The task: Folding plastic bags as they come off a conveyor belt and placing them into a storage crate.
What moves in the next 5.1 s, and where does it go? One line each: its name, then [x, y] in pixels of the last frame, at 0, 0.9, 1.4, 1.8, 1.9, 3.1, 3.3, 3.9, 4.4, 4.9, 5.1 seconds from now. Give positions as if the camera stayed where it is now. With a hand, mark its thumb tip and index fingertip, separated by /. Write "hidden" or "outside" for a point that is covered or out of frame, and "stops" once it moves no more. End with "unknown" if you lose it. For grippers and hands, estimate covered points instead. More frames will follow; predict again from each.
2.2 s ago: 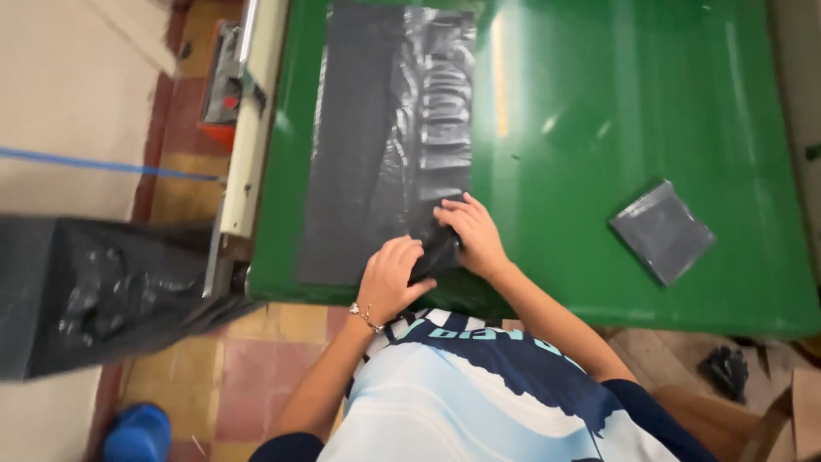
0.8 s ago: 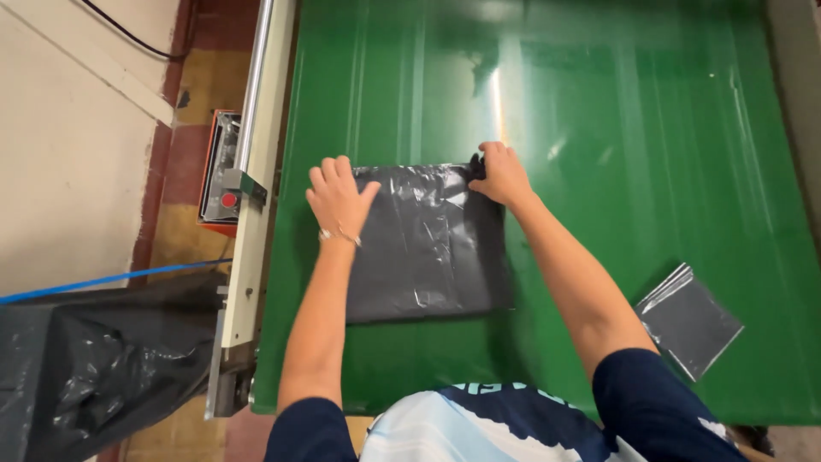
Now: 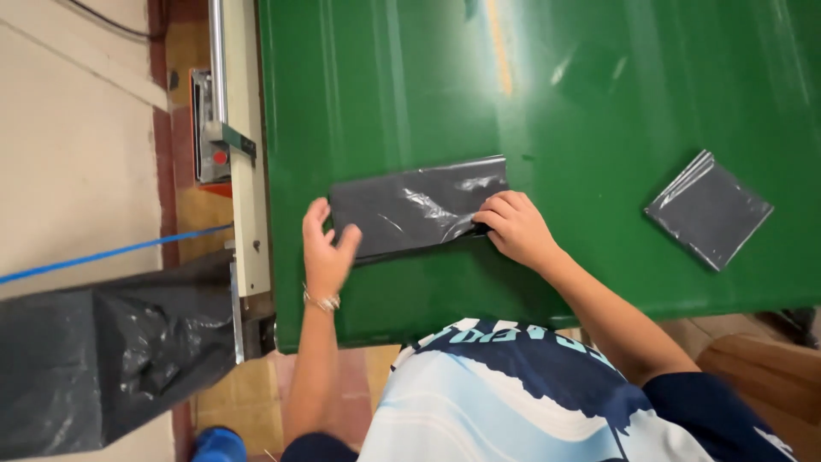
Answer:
black plastic bag: [417, 208] [452, 207] [467, 208] [689, 199] [712, 198] [818, 318] [796, 376] outside outside outside outside
small stack of folded black bags: [708, 210] [708, 210] [708, 210] [708, 210] [734, 206] [722, 289] [721, 337] hidden hidden hidden hidden
left hand: [356, 232]/[323, 204] [407, 179]/[407, 203] [446, 189]/[438, 184] [646, 175]/[630, 164] [677, 169]/[656, 162] [784, 294]/[802, 287] [807, 351]/outside outside outside outside outside
right hand: [490, 226]/[478, 219] [477, 230]/[468, 222] [477, 231]/[477, 224] [718, 222]/[761, 194] [746, 220]/[793, 192] outside [820, 384]/outside outside outside outside outside

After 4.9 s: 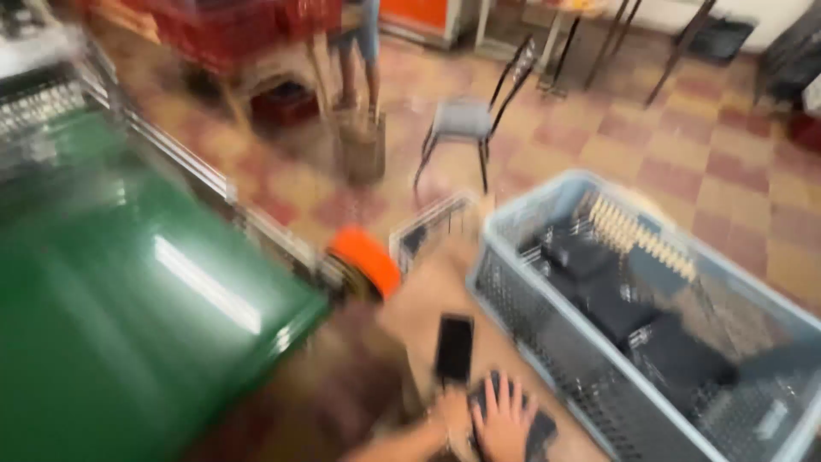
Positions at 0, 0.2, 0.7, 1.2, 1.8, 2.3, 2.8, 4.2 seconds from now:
black plastic bag: [511, 417] [517, 409] [524, 420] [505, 437] [662, 279] [619, 294] hidden hidden
stack of folded black bags: [511, 420] [520, 411] [530, 423] [489, 453] [647, 297] [618, 311] hidden hidden
wrinkled black plastic bag: hidden hidden hidden hidden hidden hidden [75, 254] [25, 333]
left hand: [465, 403]/[465, 400] [478, 395]/[468, 388] [506, 419]/[498, 416] [490, 435]/[496, 431] unknown
right hand: [474, 404]/[487, 377] [477, 393]/[492, 364] [549, 431]/[578, 429] [528, 438]/[508, 441] [668, 269]/[672, 254] [620, 274]/[630, 266] [494, 219]/[499, 210] [196, 322]/[193, 312]

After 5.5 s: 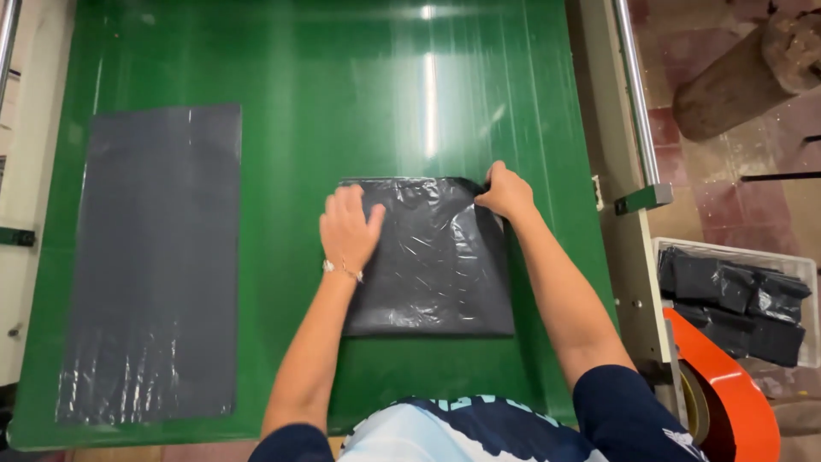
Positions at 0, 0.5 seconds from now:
wrinkled black plastic bag: [427, 257] [411, 304]
left hand: [385, 213]/[364, 198] [320, 244]/[364, 246]
right hand: [476, 203]/[489, 187] [494, 313]/[489, 309]

